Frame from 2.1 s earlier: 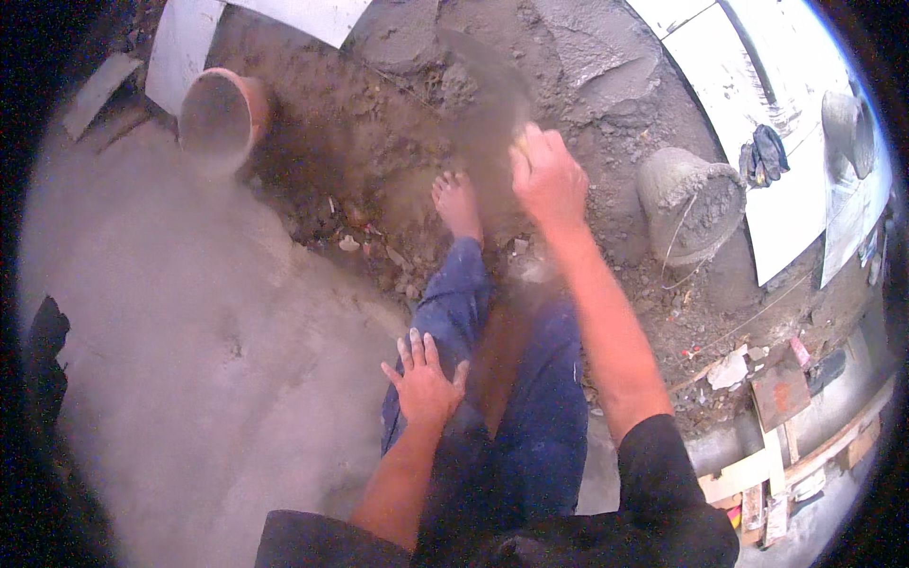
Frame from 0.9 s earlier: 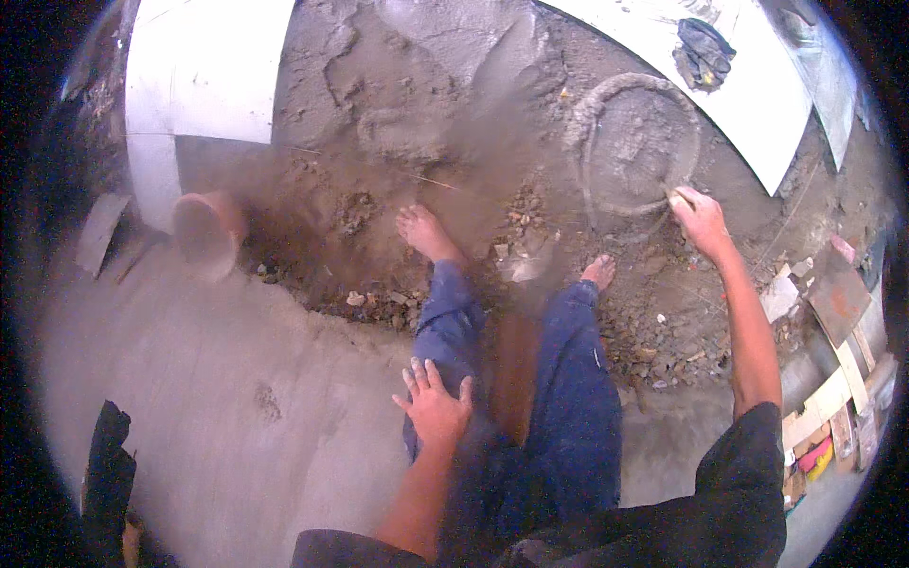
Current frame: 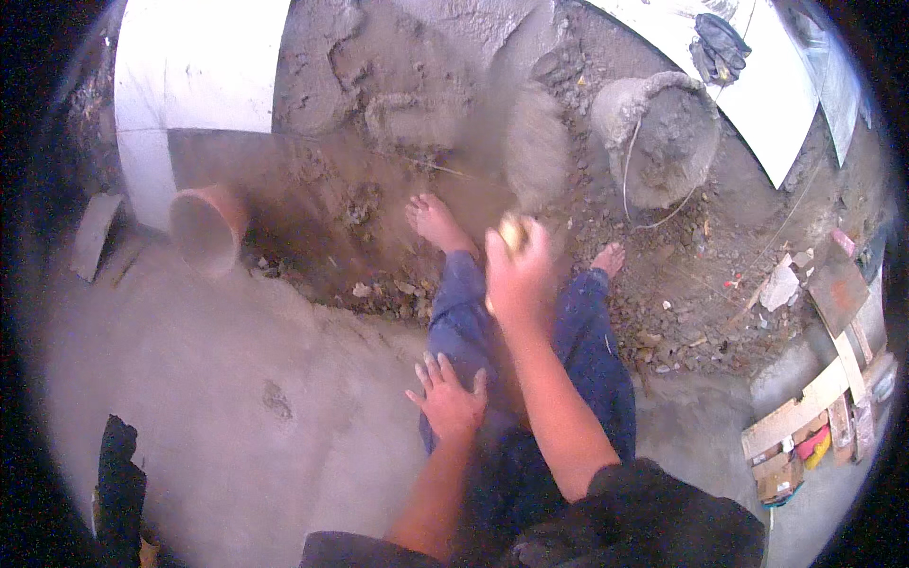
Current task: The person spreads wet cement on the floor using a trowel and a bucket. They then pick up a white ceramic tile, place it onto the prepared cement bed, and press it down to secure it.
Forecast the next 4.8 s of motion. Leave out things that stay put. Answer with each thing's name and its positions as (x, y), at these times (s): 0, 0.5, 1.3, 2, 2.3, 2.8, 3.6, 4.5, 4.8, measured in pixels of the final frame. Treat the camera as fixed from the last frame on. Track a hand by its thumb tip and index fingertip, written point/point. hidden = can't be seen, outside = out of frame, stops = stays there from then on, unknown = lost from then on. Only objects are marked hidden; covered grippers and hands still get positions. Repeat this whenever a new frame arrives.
metal trowel with wooden handle: (528, 185) (521, 152) (553, 109) (520, 144) (505, 180) (659, 253) (670, 209) (477, 106) (445, 149)
right hand: (504, 244)/(533, 230) (541, 204)/(544, 186) (559, 158)/(565, 144) (527, 189)/(541, 179) (518, 223)/(529, 212) (653, 312)/(665, 295) (694, 260)/(691, 251) (472, 149)/(492, 127) (464, 199)/(475, 179)

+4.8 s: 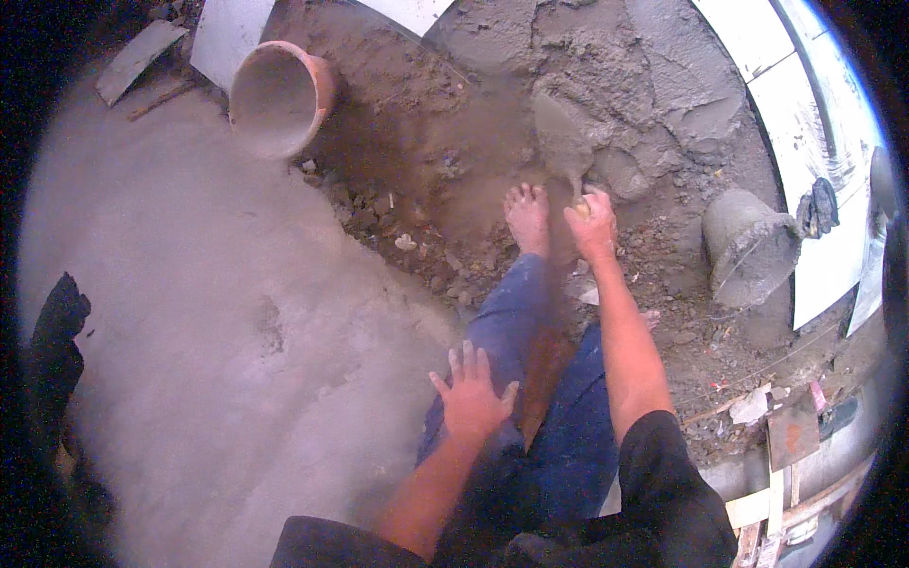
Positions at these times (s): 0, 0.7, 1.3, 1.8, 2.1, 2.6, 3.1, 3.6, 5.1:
metal trowel with wooden handle: (570, 156) (583, 115) (607, 109) (670, 236) (757, 306) (717, 287) (737, 334) (666, 30) (630, 166)
right hand: (564, 211)/(581, 198) (593, 153)/(600, 156) (605, 135)/(587, 138) (666, 294)/(660, 291) (740, 338)/(743, 341) (719, 305)/(710, 312) (726, 385)/(723, 372) (669, 91)/(675, 86) (630, 202)/(619, 206)

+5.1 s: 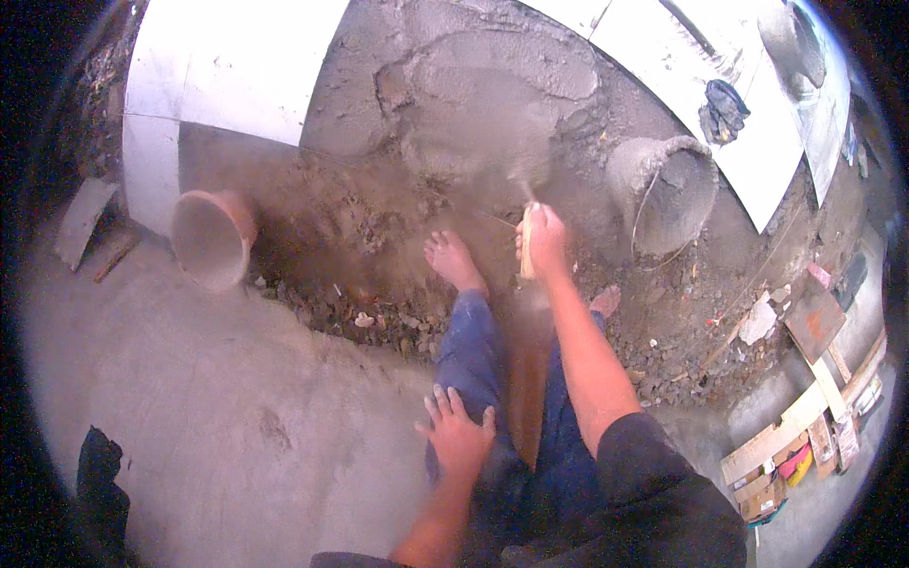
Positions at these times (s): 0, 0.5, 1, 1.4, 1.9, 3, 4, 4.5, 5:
metal trowel with wooden handle: (523, 173) (687, 259) (658, 234) (666, 244) (479, 58) (451, 84) (525, 194) (426, 151) (519, 120)
right hand: (535, 206)/(529, 214) (675, 306)/(686, 295) (678, 275)/(671, 268) (672, 312)/(666, 294) (490, 106)/(494, 104) (479, 103)/(480, 107) (513, 238)/(517, 232) (446, 163)/(454, 162) (536, 109)/(525, 98)

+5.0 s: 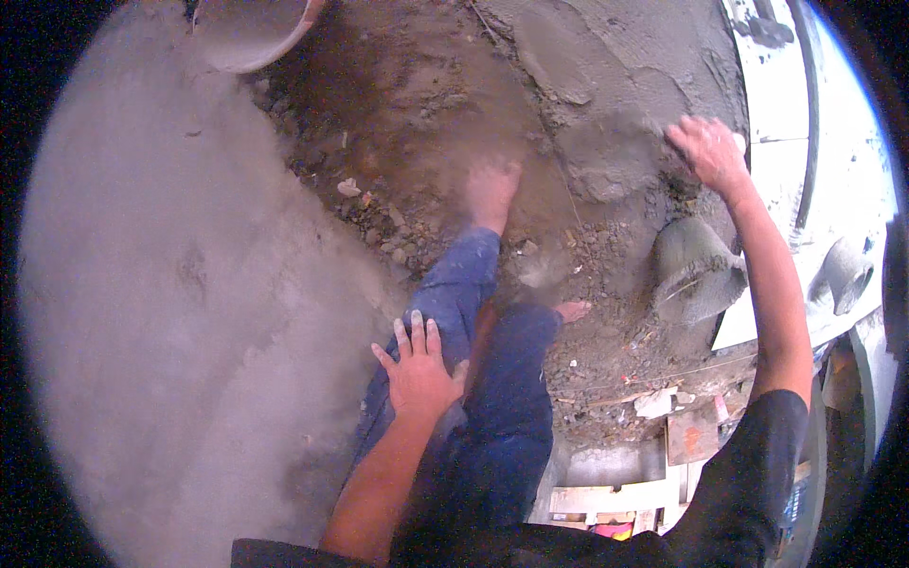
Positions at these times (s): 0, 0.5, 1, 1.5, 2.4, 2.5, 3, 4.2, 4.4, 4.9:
metal trowel with wooden handle: (658, 136) (665, 71) (694, 335) (660, 302) (635, 0) outside (673, 16) (629, 42) (621, 10) (643, 25)
right hand: (679, 143)/(679, 128) (662, 103)/(662, 111) (670, 369)/(678, 368) (653, 340)/(656, 333) (683, 69)/(687, 45) (634, 56)/(641, 37) (682, 33)/(683, 40) (632, 68)/(613, 80) (619, 29)/(596, 35) (621, 52)/(614, 60)

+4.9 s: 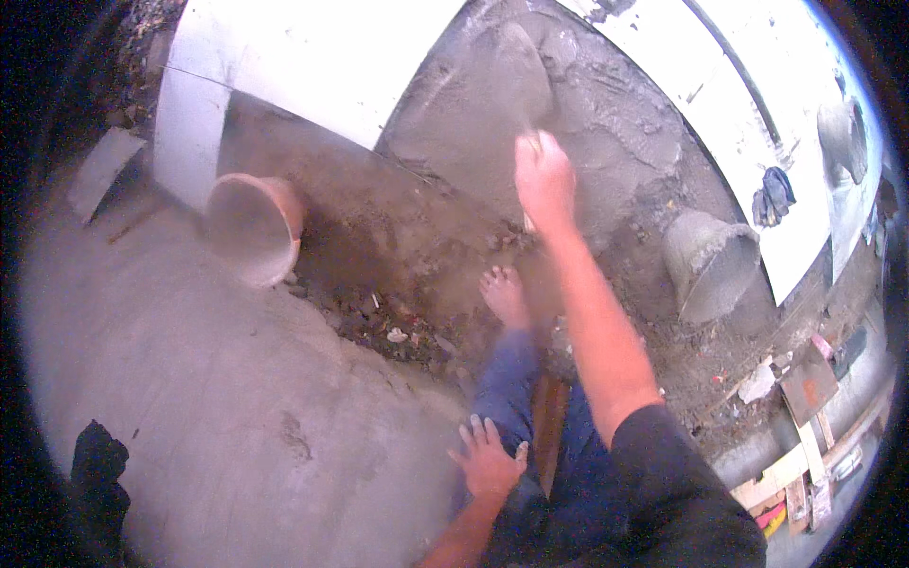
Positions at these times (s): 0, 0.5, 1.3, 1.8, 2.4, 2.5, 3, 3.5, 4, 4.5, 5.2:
metal trowel with wooden handle: (525, 99) (642, 150) (616, 136) (642, 146) (740, 293) (728, 280) (720, 320) (619, 69) (545, 48) (526, 59) (524, 38)
right hand: (523, 139)/(525, 146) (623, 177)/(623, 183) (591, 161)/(578, 164) (626, 178)/(623, 182) (732, 332)/(739, 328) (723, 311)/(729, 309) (722, 372)/(723, 362) (638, 136)/(641, 123) (546, 79)/(545, 88) (536, 79)/(521, 88) (530, 45)/(535, 64)

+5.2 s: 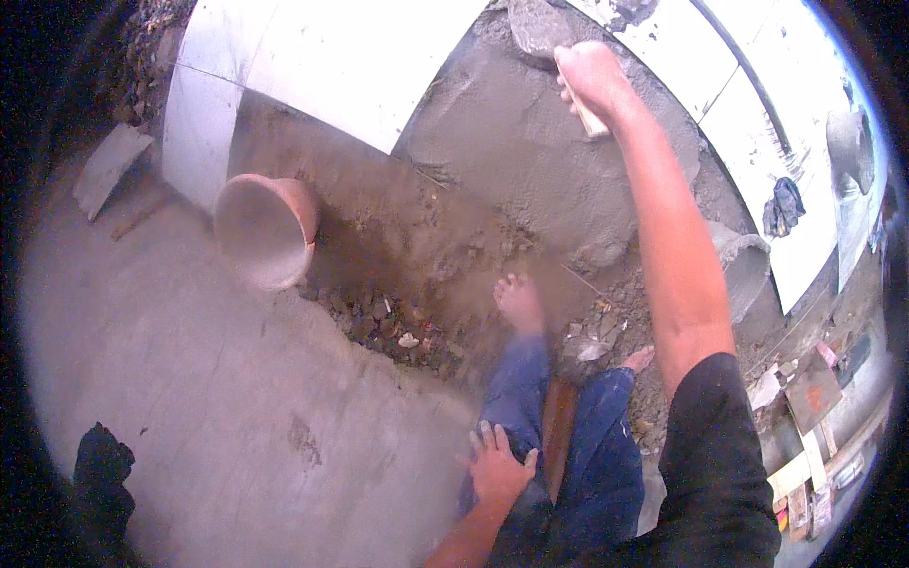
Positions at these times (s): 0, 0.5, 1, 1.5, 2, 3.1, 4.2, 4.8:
metal trowel with wooden handle: (547, 43) (539, 28) (545, 26) (604, 47) (588, 33) (562, 40) (580, 102) (620, 163)
right hand: (554, 50)/(557, 69) (545, 47)/(552, 59) (539, 28)/(547, 36) (590, 78)/(595, 80) (576, 59)/(584, 59) (566, 56)/(573, 73) (576, 137)/(575, 143) (595, 190)/(594, 196)

